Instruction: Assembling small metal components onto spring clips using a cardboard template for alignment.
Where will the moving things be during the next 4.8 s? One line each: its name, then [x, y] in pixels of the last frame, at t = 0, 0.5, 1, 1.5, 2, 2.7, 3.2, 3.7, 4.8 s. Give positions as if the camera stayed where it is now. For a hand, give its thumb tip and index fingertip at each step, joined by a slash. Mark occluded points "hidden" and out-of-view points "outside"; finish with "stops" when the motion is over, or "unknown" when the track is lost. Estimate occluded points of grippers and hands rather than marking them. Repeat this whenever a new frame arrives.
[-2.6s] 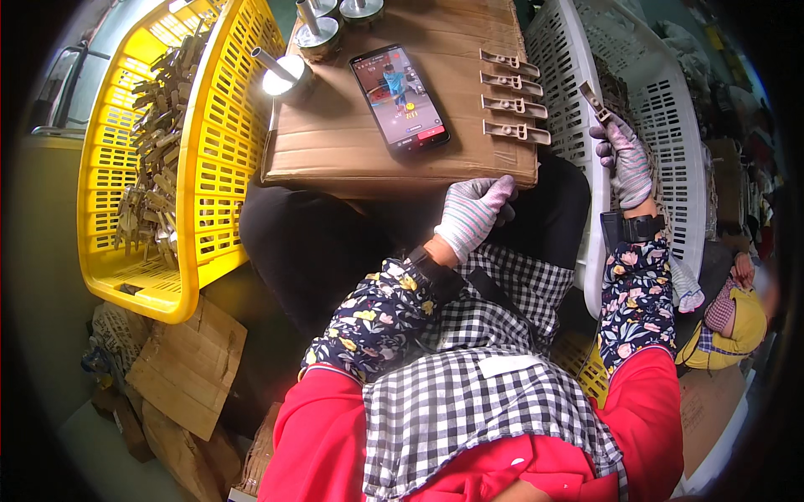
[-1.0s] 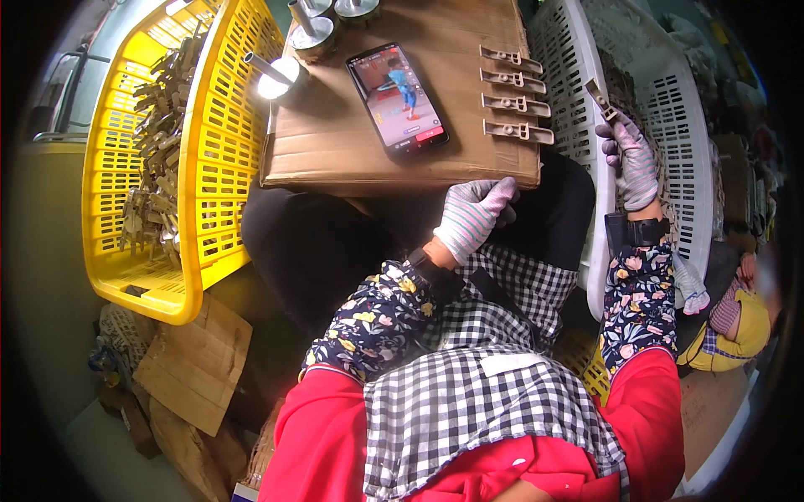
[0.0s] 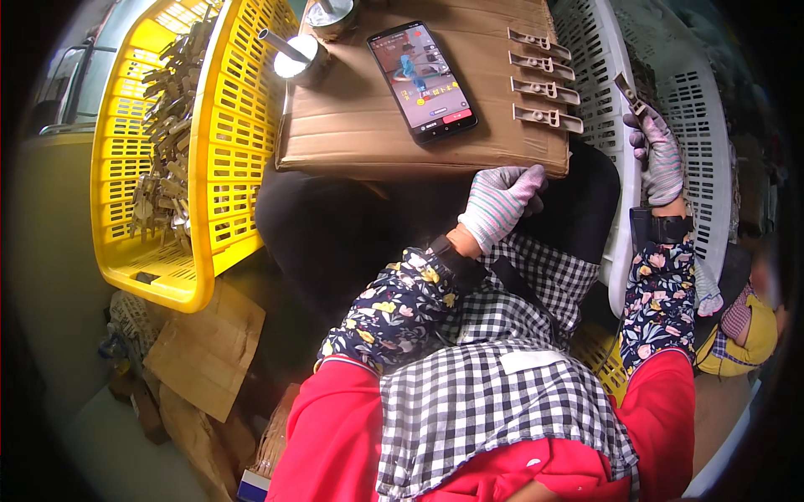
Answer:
beige clip piece: [629, 94] [619, 111] [618, 106] [573, 44] [529, 32] stops
left hand: [540, 170]/[541, 189] [525, 182]/[527, 197] [524, 175]/[527, 189] [522, 186]/[523, 203] [527, 188]/[530, 205] [528, 192]/[529, 211] [526, 191]/[528, 210] [528, 184]/[525, 198] [514, 178]/[512, 194]
right hand: [643, 114]/[633, 105] [632, 126]/[619, 116] [630, 124]/[621, 114] [588, 58]/[578, 52] [543, 35]/[535, 36] [539, 36]/[534, 35] [532, 37]/[532, 36] [542, 45]/[547, 45] [628, 208]/[631, 199]

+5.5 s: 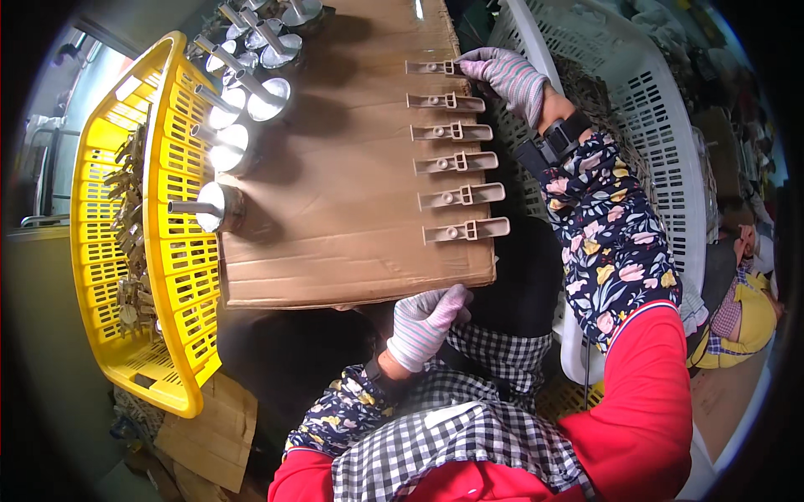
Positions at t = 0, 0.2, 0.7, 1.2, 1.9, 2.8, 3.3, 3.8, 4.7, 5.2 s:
metal cylinder hub with rod: [216, 207] [216, 207] [216, 207] [216, 207] [216, 207] [216, 213] [310, 263] [472, 164] [430, 207] [437, 211]
left hand: [462, 291]/[467, 297] [462, 292]/[468, 296] [462, 292]/[469, 301] [462, 292]/[466, 297] [464, 292]/[468, 296] [477, 295]/[486, 263] [437, 318]/[477, 305] [461, 269]/[469, 277] [463, 252]/[472, 264] [422, 262]/[394, 182]
right hand: [461, 63]/[457, 63] [458, 66]/[456, 66] [455, 67]/[455, 65] [462, 60]/[460, 59] [452, 70]/[457, 71] [220, 224]/[218, 202] [338, 276]/[296, 230] [458, 231]/[471, 132] [460, 243]/[429, 187] [446, 228]/[426, 190]

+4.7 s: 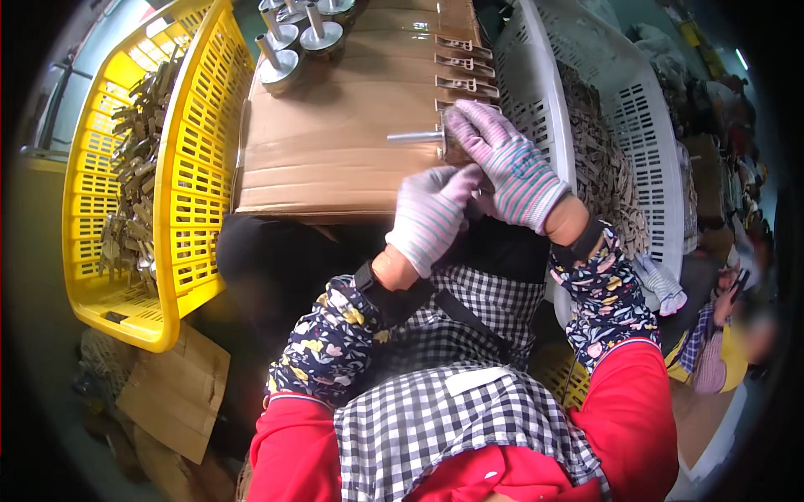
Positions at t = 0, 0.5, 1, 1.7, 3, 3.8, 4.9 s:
metal cylinder hub with rod: [450, 136] [457, 137] [458, 134] [463, 118] [456, 81] [458, 79] [433, 29]
left hand: [478, 171]/[482, 190] [446, 165]/[433, 94] [470, 157]/[440, 142] [471, 113]/[461, 120] [460, 52]/[447, 80] [458, 51]/[438, 76] [424, 15]/[422, 26]
right hand: [470, 176]/[453, 116] [461, 157]/[451, 116] [467, 109]/[466, 103] [474, 146]/[465, 84] [475, 106]/[479, 72] [469, 102]/[466, 35] [456, 50]/[444, 14]

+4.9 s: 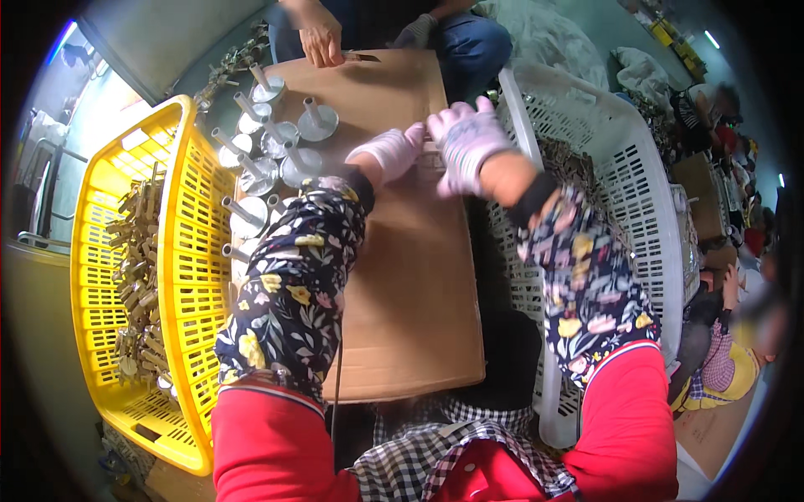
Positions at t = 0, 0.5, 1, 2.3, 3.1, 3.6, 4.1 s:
metal cylinder hub with rod: [428, 156] hidden hidden [459, 191] [447, 109] [437, 163] [441, 115]
left hand: [419, 137]/[417, 144] [381, 95]/[396, 103] [376, 186]/[376, 190] [455, 173]/[440, 186] [440, 76]/[428, 103] [432, 137]/[426, 153] [443, 83]/[432, 102]
right hand: [453, 189]/[440, 137] [413, 143]/[411, 113] [415, 253]/[413, 232] [476, 216]/[480, 190] [462, 135]/[459, 93] [458, 200]/[456, 142] [459, 131]/[455, 88]

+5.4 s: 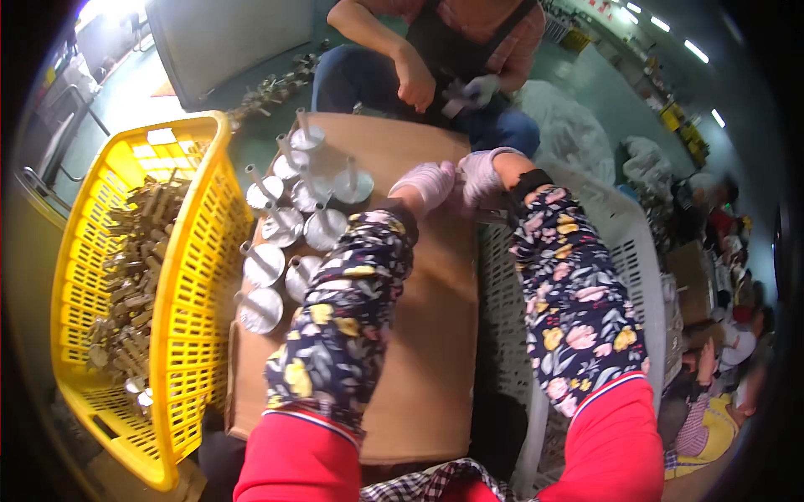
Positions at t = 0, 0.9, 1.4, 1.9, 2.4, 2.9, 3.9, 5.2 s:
metal cylinder hub with rod: [456, 186] [368, 441] [375, 490] [387, 493] [386, 486] outside [133, 359] hidden
left hand: [446, 164]/[439, 176] [348, 461]/[343, 451] [347, 491]/outside outside/[374, 471] [362, 490]/[373, 446] [340, 489]/[402, 475] [164, 396]/[145, 371] [434, 191]/[440, 242]
right hand: [472, 208]/[473, 194] [422, 501]/[402, 483] outside/[421, 476] outside/[420, 474] outside outside/[367, 487] [399, 461]/[384, 453] [540, 473]/[537, 462]

